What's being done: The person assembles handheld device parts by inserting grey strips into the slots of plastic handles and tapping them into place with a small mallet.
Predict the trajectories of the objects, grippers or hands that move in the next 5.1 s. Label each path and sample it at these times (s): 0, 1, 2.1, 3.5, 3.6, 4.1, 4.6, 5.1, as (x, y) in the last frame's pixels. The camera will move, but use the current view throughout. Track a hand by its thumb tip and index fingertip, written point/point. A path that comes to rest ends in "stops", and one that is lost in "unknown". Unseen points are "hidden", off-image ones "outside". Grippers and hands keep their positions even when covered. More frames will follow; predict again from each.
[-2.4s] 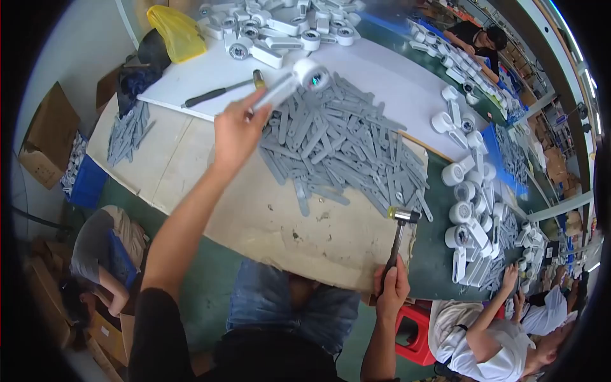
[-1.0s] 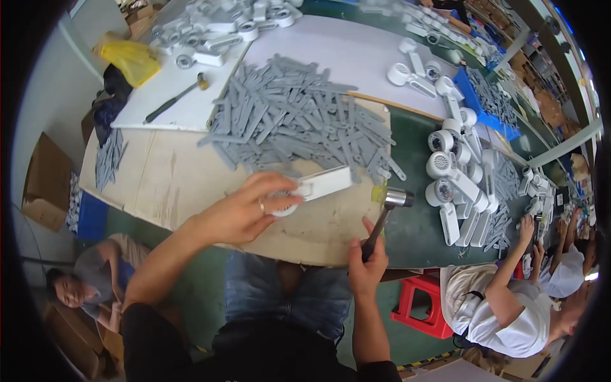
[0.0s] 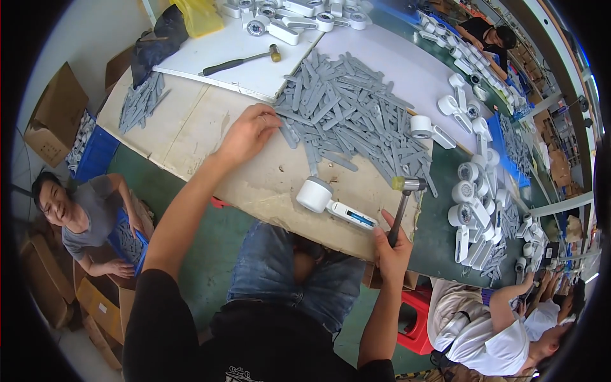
small mallet with yellow tip: (401, 208) (405, 223) (379, 203) (396, 241) (400, 247) (391, 244) (417, 220) (417, 219)
white handheld fan body: (334, 205) (337, 208) (333, 207) (345, 207) (347, 208) (346, 206) (360, 209) (362, 201)
grey plastic strip: (284, 128) (360, 232) (350, 215) (359, 215) (361, 215) (360, 214) (350, 228) (349, 203)
left hand: (269, 128)/(275, 118) (356, 232)/(362, 228) (338, 216)/(348, 198) (341, 215)/(359, 217) (341, 216)/(360, 218) (341, 217)/(359, 217) (349, 221)/(359, 223) (330, 218)/(344, 206)
right hand: (375, 228)/(382, 212) (370, 239)/(374, 230) (369, 223)/(370, 216) (392, 278)/(400, 258) (388, 280)/(400, 260) (387, 277)/(397, 255) (408, 251)/(415, 233) (408, 253)/(414, 234)

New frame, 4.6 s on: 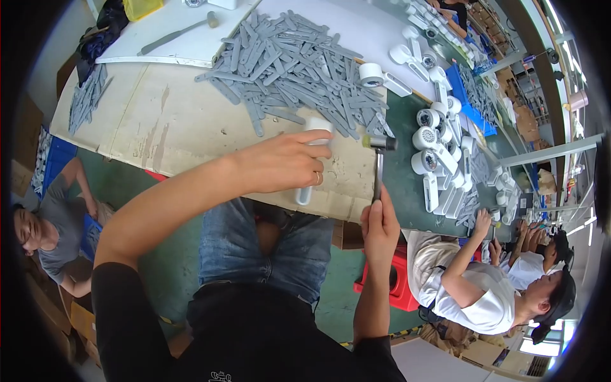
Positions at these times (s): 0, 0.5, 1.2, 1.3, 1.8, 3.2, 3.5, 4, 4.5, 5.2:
small mallet with yellow tip: (379, 170) (378, 168) (346, 168) (345, 175) (339, 178) (357, 168) (349, 174) (366, 177) (326, 178) (306, 180)
grey plastic strip: (305, 184) (300, 157) (300, 157) (301, 161) (299, 158) (300, 158) (299, 154) (298, 154) (287, 158) (296, 160)
left hand: (303, 177)/(314, 178) (283, 177)/(295, 161) (280, 175)/(293, 160) (279, 176)/(292, 161) (279, 176)/(292, 162) (277, 175)/(291, 161) (274, 168)/(294, 153) (273, 170)/(293, 155) (277, 167)/(277, 124) (275, 177)/(277, 138)
right hand: (374, 203)/(379, 184) (374, 205)/(378, 185) (353, 211)/(359, 184) (355, 218)/(360, 191) (347, 220)/(352, 193) (359, 213)/(370, 184) (353, 216)/(361, 190) (353, 218)/(365, 186) (338, 219)/(344, 185) (320, 221)/(322, 187)

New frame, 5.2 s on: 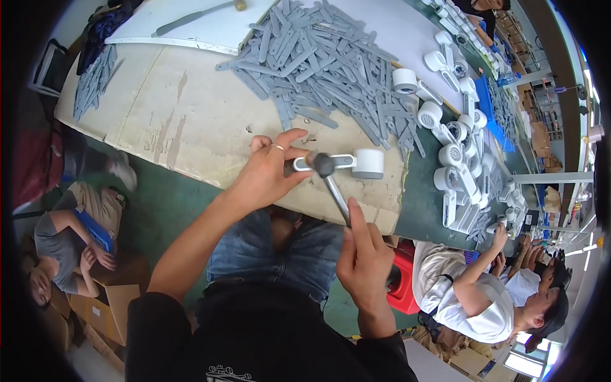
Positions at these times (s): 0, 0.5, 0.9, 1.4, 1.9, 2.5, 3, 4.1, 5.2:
small mallet with yellow tip: (334, 189) (400, 170) (387, 186) (379, 200) (399, 191) (359, 161) (412, 175) (373, 190) (403, 167)
white handheld fan body: (342, 163) (341, 150) outside hidden hidden hidden hidden hidden hidden
white handheld fan body: (415, 86) (415, 86) (415, 86) (415, 86) (402, 108) (324, 172) (320, 167) (320, 167) (327, 170)
grey plastic strip: (323, 164) (320, 145) hidden hidden hidden hidden hidden hidden hidden
grey plastic strip: hidden hidden hidden hidden hidden hidden (313, 121) (339, 208) (354, 179)
left hand: (298, 180)/(305, 139) (305, 158)/(312, 141) outside (381, 47)/(387, 35) (353, 107)/(385, 98) (301, 184)/(321, 161) (298, 122)/(301, 116) (325, 206)/(327, 196) (320, 182)/(339, 159)
right hand: (345, 232)/(352, 200) (394, 201)/(396, 183) (382, 210)/(378, 196) (365, 211)/(379, 197) (379, 201)/(385, 186) (340, 194)/(348, 176) (388, 187)/(386, 180) (351, 214)/(353, 207) (377, 188)/(374, 183)

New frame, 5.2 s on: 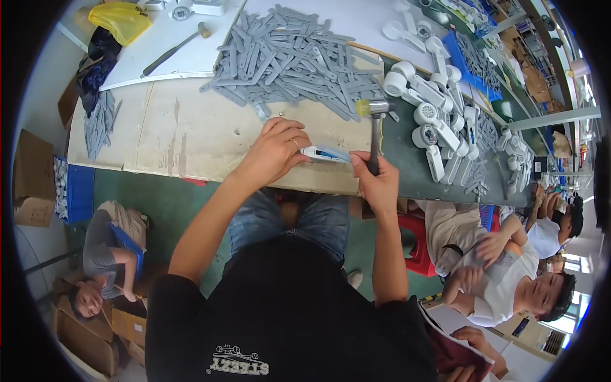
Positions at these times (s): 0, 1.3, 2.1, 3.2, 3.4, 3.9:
small mallet with yellow tip: (375, 135) (360, 130) (358, 174) (370, 165) (357, 161) (356, 162)
white handheld fan body: (307, 151) (304, 150) (311, 148) (332, 144) stops
grey plastic strip: (332, 154) (321, 157) (327, 153) (317, 143) stops
left hand: (304, 162)/(314, 139) (313, 162)/(332, 158) (315, 158)/(330, 154) (302, 154)/(309, 142) (300, 155)/(307, 144) (301, 157)/(307, 148)
right hand: (354, 157)/(353, 154) (337, 152)/(336, 152) (366, 205)/(371, 186) (372, 200)/(380, 178) (363, 199)/(370, 175) (357, 197)/(366, 172)

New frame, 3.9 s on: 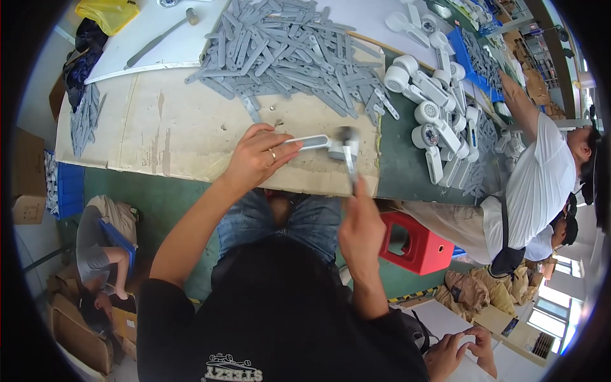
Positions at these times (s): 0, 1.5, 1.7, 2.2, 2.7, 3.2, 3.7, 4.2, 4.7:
small mallet with yellow tip: (350, 161) (340, 162) (354, 165) (319, 173) (337, 159) (365, 130) (354, 144) (364, 147) (362, 136)
white handheld fan body: (322, 144) (322, 143) (317, 145) (320, 148) (319, 150) (265, 80) outside hidden hidden
white handheld fan body: (407, 86) (407, 86) (407, 86) (407, 86) (407, 86) (407, 86) (407, 86) (404, 82) (407, 42)
left hand: (292, 154)/(298, 145) (291, 154)/(298, 143) (289, 157)/(295, 136) (292, 156)/(285, 114) (282, 161)/(290, 146) (232, 103)/(232, 86) outside (396, 94)/(408, 77) (385, 47)/(389, 30)
right hand: (351, 198)/(361, 172) (354, 205)/(366, 176) (348, 207)/(361, 177) (326, 207)/(331, 178) (340, 193)/(347, 167) (363, 157)/(363, 142) (354, 171)/(354, 156) (347, 164)/(351, 152) (346, 156)/(345, 146)

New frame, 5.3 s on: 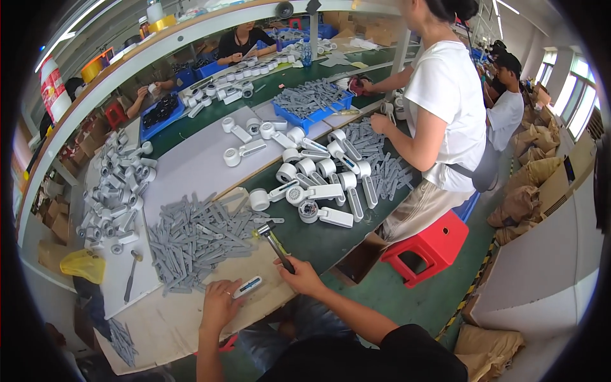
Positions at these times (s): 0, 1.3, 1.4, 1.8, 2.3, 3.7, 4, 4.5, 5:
small mallet with yellow tip: (276, 246) (289, 242) (286, 243) (269, 263) (305, 235) (260, 254) (263, 250) (268, 247) (290, 276)
white handheld fan body: (237, 291) (239, 289) (239, 289) (239, 289) (251, 286) stops
grey plastic strip: hidden (243, 247) (257, 268) (262, 281) (285, 258) (259, 280) stops
left hand: (242, 300)/(241, 285) (237, 254)/(237, 249) (247, 271)/(247, 266) (256, 288)/(256, 283) (259, 292)/(254, 280) (250, 289)/(244, 279) (250, 291)/(249, 283) (252, 289)/(263, 278) (253, 288)/(261, 277)
right hand: (278, 269)/(275, 262) (284, 262)/(282, 251) (281, 263)/(278, 254) (270, 282)/(270, 276) (295, 256)/(296, 254) (269, 274)/(267, 271) (268, 274)/(268, 270) (272, 271)/(271, 267) (311, 292)/(300, 277)

